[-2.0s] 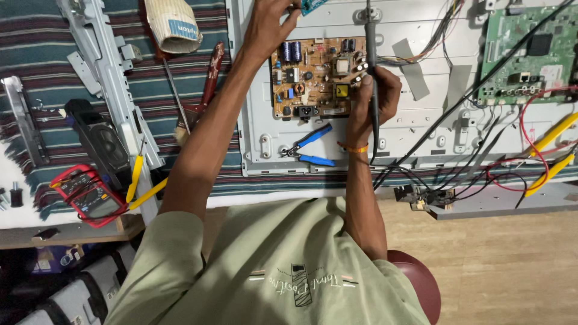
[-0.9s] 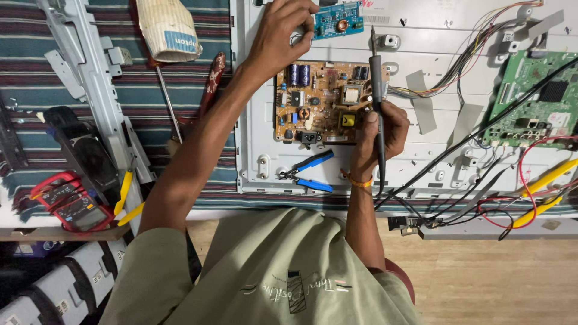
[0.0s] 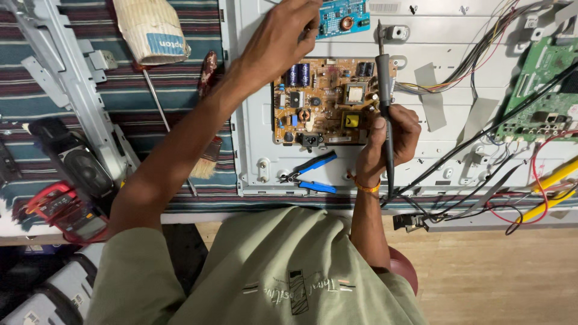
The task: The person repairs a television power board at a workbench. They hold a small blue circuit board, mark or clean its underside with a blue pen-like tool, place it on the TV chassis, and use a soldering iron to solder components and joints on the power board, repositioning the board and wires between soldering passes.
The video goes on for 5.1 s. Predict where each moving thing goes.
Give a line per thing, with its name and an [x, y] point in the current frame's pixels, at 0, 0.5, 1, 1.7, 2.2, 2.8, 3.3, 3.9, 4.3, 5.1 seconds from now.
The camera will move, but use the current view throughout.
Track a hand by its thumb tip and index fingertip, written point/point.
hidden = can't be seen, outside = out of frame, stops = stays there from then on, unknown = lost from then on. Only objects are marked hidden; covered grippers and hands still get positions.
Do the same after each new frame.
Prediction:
small blue circuit board: [342, 18] [349, 24] [346, 28] [345, 23] outside [369, 149] [358, 159] [356, 162] [354, 165] [342, 155]
grey and black soldering iron: [386, 99] [386, 102] [376, 104] [381, 103] [400, 107] [438, 147] [418, 151] [417, 153] [413, 150] [404, 164]
left hand: [313, 29]/[312, 26] [313, 42]/[309, 40] [312, 39]/[311, 37] [316, 15]/[311, 3] [333, 15]/outside [345, 174]/[336, 146] [328, 179]/[328, 165] [325, 182]/[325, 168] [329, 189]/[326, 175] [322, 185]/[325, 174]
right hand: [382, 120]/[391, 113] [383, 121]/[393, 114] [374, 123]/[384, 115] [380, 120]/[390, 113] [397, 126]/[406, 118] [394, 155]/[420, 156] [381, 158]/[400, 156] [379, 162]/[398, 161] [376, 162]/[394, 160] [377, 179]/[391, 173]

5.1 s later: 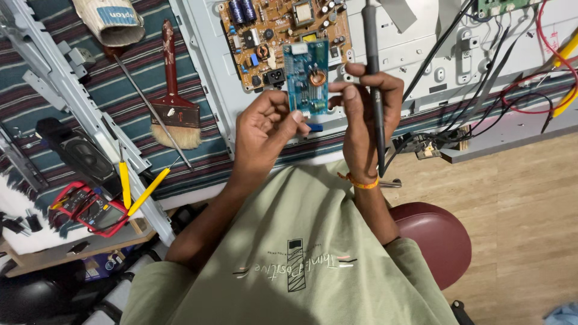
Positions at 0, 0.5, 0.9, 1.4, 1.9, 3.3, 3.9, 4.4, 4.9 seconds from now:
small blue circuit board: [307, 78] [320, 82] [333, 90] [312, 68] [324, 74] stops
grey and black soldering iron: [373, 65] [357, 80] [356, 83] [357, 86] [367, 95] stops
left hand: [297, 114]/[298, 104] [310, 111]/[306, 106] [314, 117]/[312, 112] [309, 104]/[306, 102] [316, 106]/[317, 105] [316, 107]/[317, 107] [319, 107]/[317, 107] [317, 107]/[315, 107] [314, 105]/[318, 105]
right hand: [350, 91]/[364, 81] [333, 105]/[358, 97] [334, 104]/[359, 97] [338, 105]/[360, 100] [348, 110]/[370, 104] stops

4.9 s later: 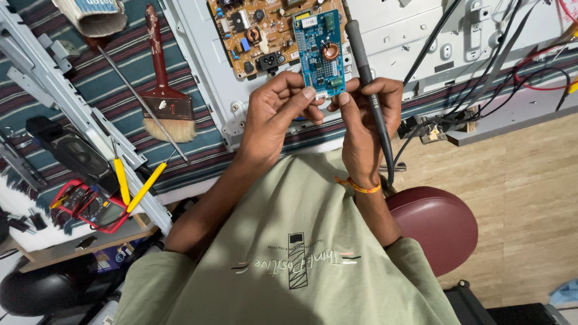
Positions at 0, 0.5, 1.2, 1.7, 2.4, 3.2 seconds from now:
small blue circuit board: [320, 54] [286, 48] [281, 54] [211, 95] [102, 312] [164, 320]
grey and black soldering iron: [366, 76] [476, 91] outside outside outside outside
left hand: [310, 91]/[315, 91] [279, 86]/[279, 84] [274, 89]/[276, 86] [213, 159]/[250, 164] [241, 263]/[236, 263] [244, 294]/[257, 307]
right hand: [344, 95]/[367, 89] [474, 106]/[473, 94] outside outside outside [575, 242]/[566, 220]

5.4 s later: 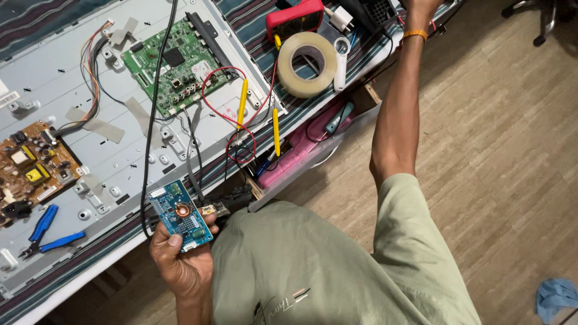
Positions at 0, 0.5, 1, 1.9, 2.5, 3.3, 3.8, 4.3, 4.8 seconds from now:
small blue circuit board: [181, 215] [187, 208] [194, 212] [211, 224] [214, 205] [213, 176] [212, 188] [203, 196] [194, 209]
blue pen-like craft knife: [353, 42] [353, 42] [353, 42] [353, 49] [357, 94] [262, 185] [246, 218] [244, 221] [242, 222]
left hand: [176, 236]/[184, 224] [172, 226]/[187, 200] [169, 223]/[186, 207] [187, 234]/[201, 208] [191, 213]/[199, 180] [184, 176]/[195, 147] [161, 198]/[194, 160] [163, 207]/[180, 175] [178, 212]/[167, 194]

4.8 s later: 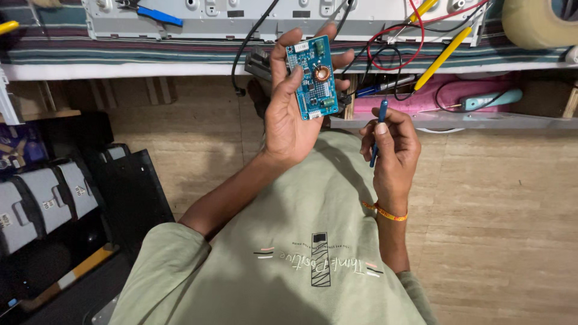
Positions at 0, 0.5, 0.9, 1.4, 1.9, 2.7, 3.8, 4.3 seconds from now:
small blue circuit board: [312, 78] [316, 79] [317, 80] [316, 79] [321, 82] [330, 93] [326, 91] [315, 81]
blue pen-like craft knife: [379, 131] [384, 132] [392, 135] [390, 133] [395, 128] [383, 119] [383, 118] [412, 132]
left hand: [297, 67]/[298, 38] [292, 64]/[305, 43] [292, 64]/[307, 45] [292, 62]/[310, 43] [293, 60]/[315, 47] [322, 78]/[327, 57] [315, 71]/[322, 48] [297, 58]/[310, 46]
right hand: [380, 124]/[377, 114] [386, 123]/[392, 108] [395, 123]/[403, 113] [391, 122]/[396, 113] [398, 121]/[394, 112] [357, 119]/[372, 105] [365, 114]/[371, 104] [392, 131]/[408, 103]

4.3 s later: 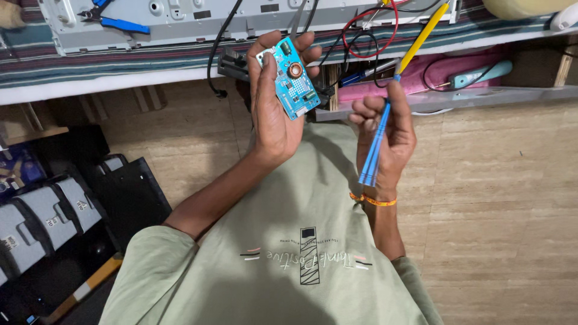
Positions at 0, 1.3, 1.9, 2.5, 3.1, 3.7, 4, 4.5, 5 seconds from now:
small blue circuit board: [289, 78] [293, 79] [293, 84] [292, 88] [293, 87] [289, 89] stops
blue pen-like craft knife: [382, 126] [374, 156] [376, 153] [376, 153] [374, 159] [357, 173] [350, 176] stops
left hand: [266, 56]/[280, 41] [272, 59]/[290, 46] [271, 62]/[291, 47] [271, 66]/[289, 46] [273, 65]/[290, 44] [267, 69]/[284, 53] [262, 72]/[282, 56] stops
right hand: [374, 120]/[389, 89] [356, 135]/[359, 118] [357, 130]/[362, 113] [359, 130]/[364, 114] [356, 140]/[361, 119] [330, 143]/[334, 132] [322, 141]/[328, 131] [320, 136]/[325, 135] [317, 136]/[321, 135]

